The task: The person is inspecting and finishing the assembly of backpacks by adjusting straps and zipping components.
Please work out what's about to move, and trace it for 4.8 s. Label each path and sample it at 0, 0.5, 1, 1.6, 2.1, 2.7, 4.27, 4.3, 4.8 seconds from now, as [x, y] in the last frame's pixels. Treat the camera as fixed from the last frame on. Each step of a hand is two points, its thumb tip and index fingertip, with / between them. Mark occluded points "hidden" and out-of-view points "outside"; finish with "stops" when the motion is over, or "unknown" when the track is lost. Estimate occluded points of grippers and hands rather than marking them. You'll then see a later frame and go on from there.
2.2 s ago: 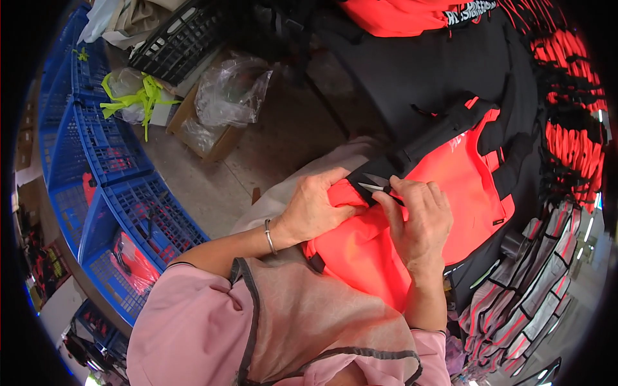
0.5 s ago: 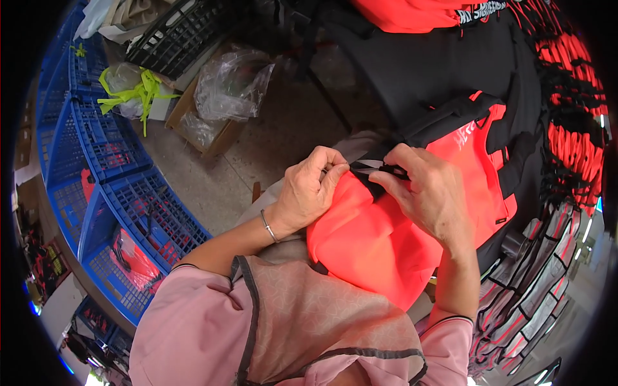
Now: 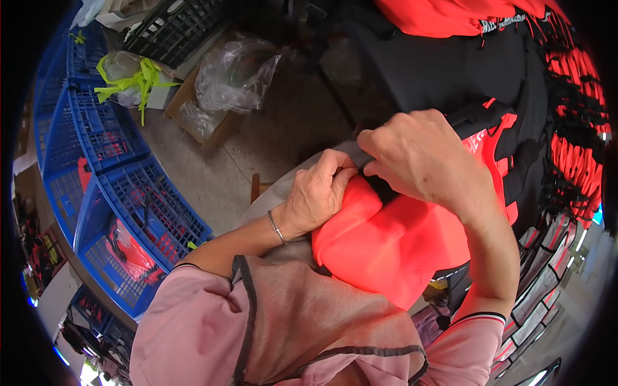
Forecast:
neon red and black backpack: [425, 212] [430, 204] [427, 216] [428, 219] [456, 200] [474, 216] [462, 234] stops
small black-handled thread snips: [395, 151] [400, 127] [381, 179] [384, 174] [487, 193] [527, 203] [478, 242] [474, 240] [449, 268]
left hand: [352, 170]/[345, 162] [365, 210]/[361, 186] [369, 208]/[368, 172] [366, 206]/[371, 176] [352, 203]/[353, 180] [499, 202]/[514, 191] [454, 259]/[466, 247] [450, 260]/[463, 248] [443, 250]/[453, 244]
right hand: [381, 164]/[391, 151] [395, 141]/[408, 132] [393, 186]/[402, 180] [400, 184]/[406, 177] [368, 192]/[378, 184] [527, 194]/[526, 195] [478, 237]/[474, 231] [473, 236]/[467, 227] [448, 271]/[447, 270]

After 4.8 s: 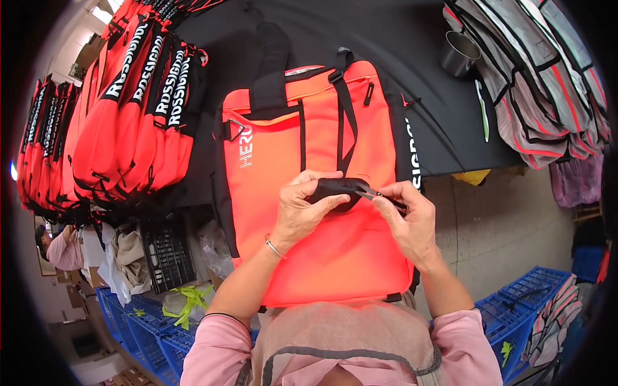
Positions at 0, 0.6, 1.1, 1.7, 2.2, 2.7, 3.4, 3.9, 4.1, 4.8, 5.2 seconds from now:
neon red and black backpack: [317, 179] [312, 178] [314, 176] [314, 173] [320, 187] [318, 198] [308, 191] stops
small black-handled thread snips: [376, 195] [369, 195] [373, 194] [371, 199] [438, 176] [359, 237] [356, 280] [356, 227] [364, 225] [354, 236] [350, 235]
left hand: [344, 198]/[343, 184] [347, 201]/[348, 187] [347, 204]/[350, 190] [346, 207]/[347, 193] [337, 267]/[355, 254] [321, 258]/[311, 244] [306, 209]/[311, 198] [328, 248]/[329, 234] [328, 248]/[329, 234] [331, 250]/[328, 247] [328, 249]/[328, 240]
right hand: [375, 199]/[383, 195] [368, 199]/[377, 196] [368, 200]/[378, 196] [368, 203]/[379, 200] [417, 180]/[435, 160] [343, 244]/[344, 228] [346, 291]/[340, 275] [341, 232]/[346, 213] [358, 234]/[367, 218] [354, 245]/[358, 228] [353, 242]/[355, 225]

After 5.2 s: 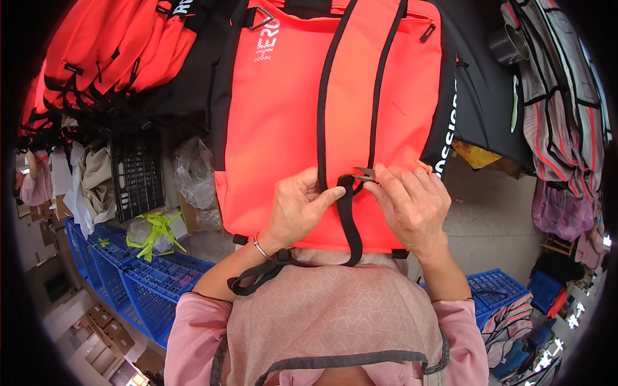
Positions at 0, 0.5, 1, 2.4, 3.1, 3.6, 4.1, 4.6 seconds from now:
neon red and black backpack: [330, 116] [331, 116] [331, 115] [332, 118] [334, 118] [335, 118] [339, 108] [338, 101]
small black-handled thread snips: [373, 176] [378, 167] [370, 173] [388, 190] [366, 174] [486, 152] [472, 146] [471, 92]
left hand: [338, 187]/[339, 177] [341, 183]/[344, 171] [341, 183]/[342, 171] [353, 194]/[357, 183] [351, 188]/[355, 178] [352, 179]/[361, 180] [333, 147]/[324, 142] [372, 106]/[365, 100]
right hand: [372, 185]/[383, 166] [369, 176]/[379, 166] [370, 182]/[381, 170] [376, 188]/[381, 188] [357, 182]/[361, 170] [483, 148]/[486, 140] [460, 134]/[459, 135] [459, 80]/[456, 86]

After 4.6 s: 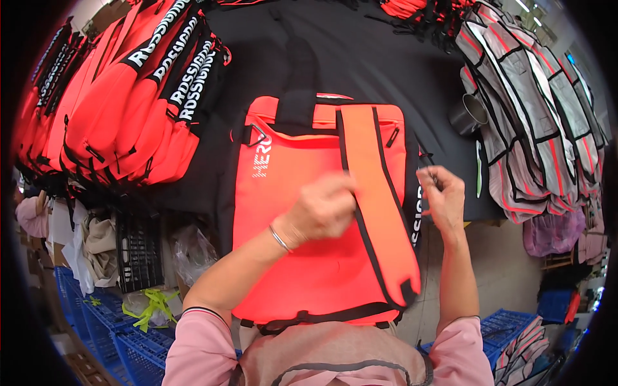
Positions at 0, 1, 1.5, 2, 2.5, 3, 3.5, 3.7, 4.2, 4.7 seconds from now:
neon red and black backpack: [321, 207] [320, 203] [324, 196] stops
small black-handled thread snips: [433, 179] [327, 107] [343, 102] [338, 119] [341, 120] [335, 120] [340, 120] [337, 121] [337, 120] [339, 105]
left hand: [348, 212]/[342, 209] [298, 146]/[294, 143] [309, 127]/[312, 102] [310, 130]/[310, 103] [310, 130]/[311, 102] [309, 129]/[311, 102] [301, 139]/[313, 140] [300, 136]/[311, 140] [298, 134]/[310, 139] [304, 133]/[315, 125]
right hand: [421, 172]/[419, 177] [317, 117]/[333, 120] [340, 103]/[352, 99] [335, 123]/[344, 116] [338, 126]/[347, 121] [335, 121]/[342, 116] [337, 124]/[345, 119] [335, 126]/[342, 120] [336, 124]/[343, 119] [334, 115]/[338, 113]

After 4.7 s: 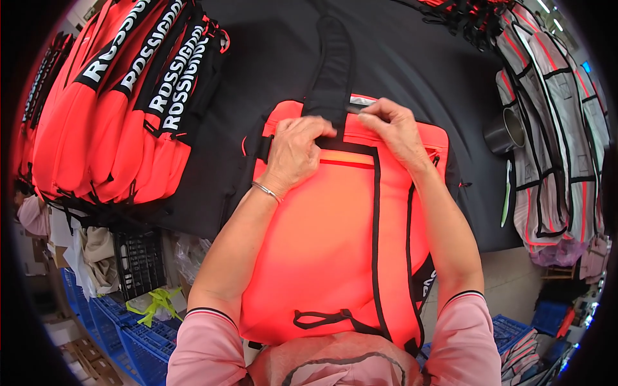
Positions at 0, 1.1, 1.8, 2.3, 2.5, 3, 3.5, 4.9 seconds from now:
neon red and black backpack: [340, 218] [340, 218] [340, 218] [339, 218] [338, 221] [333, 240] [338, 244] [346, 231]
small black-handled thread snips: [361, 111] [357, 125] [366, 121] [371, 66] [361, 64] [353, 172] [401, 251] [374, 270]
left hand: [317, 142]/[331, 132] [325, 145]/[324, 147] [325, 132]/[327, 124] [345, 157]/[342, 156] [346, 155]/[341, 156] [251, 56]/[262, 56] [268, 229]/[275, 213] [348, 271]/[353, 259]
right hand: [355, 124]/[359, 121] [355, 130]/[364, 127] [357, 127]/[360, 127] [357, 75]/[363, 83] [347, 71]/[357, 81] [329, 172]/[330, 157] [398, 247]/[392, 234] [373, 275]/[380, 269]

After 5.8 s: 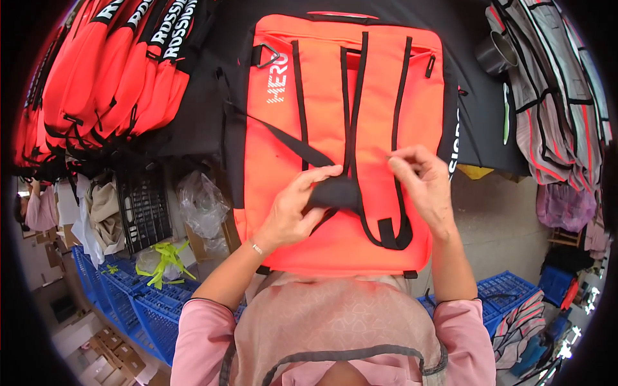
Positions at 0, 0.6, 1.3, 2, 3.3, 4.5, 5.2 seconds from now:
small black-handled thread snips: [409, 162] [369, 198] [370, 189] [372, 173] [386, 218] [386, 197] [381, 193]
left hand: [327, 205]/[339, 193] [273, 258]/[299, 208] [312, 215]/[316, 189] [341, 227]/[344, 222] [345, 214]/[358, 207] [354, 211]/[354, 193] [356, 212]/[356, 191]
right hand: [388, 164]/[392, 159] [350, 207]/[345, 195] [350, 194]/[364, 184] [355, 181]/[362, 188] [384, 227]/[397, 213] [378, 205]/[391, 193] [373, 201]/[382, 192]

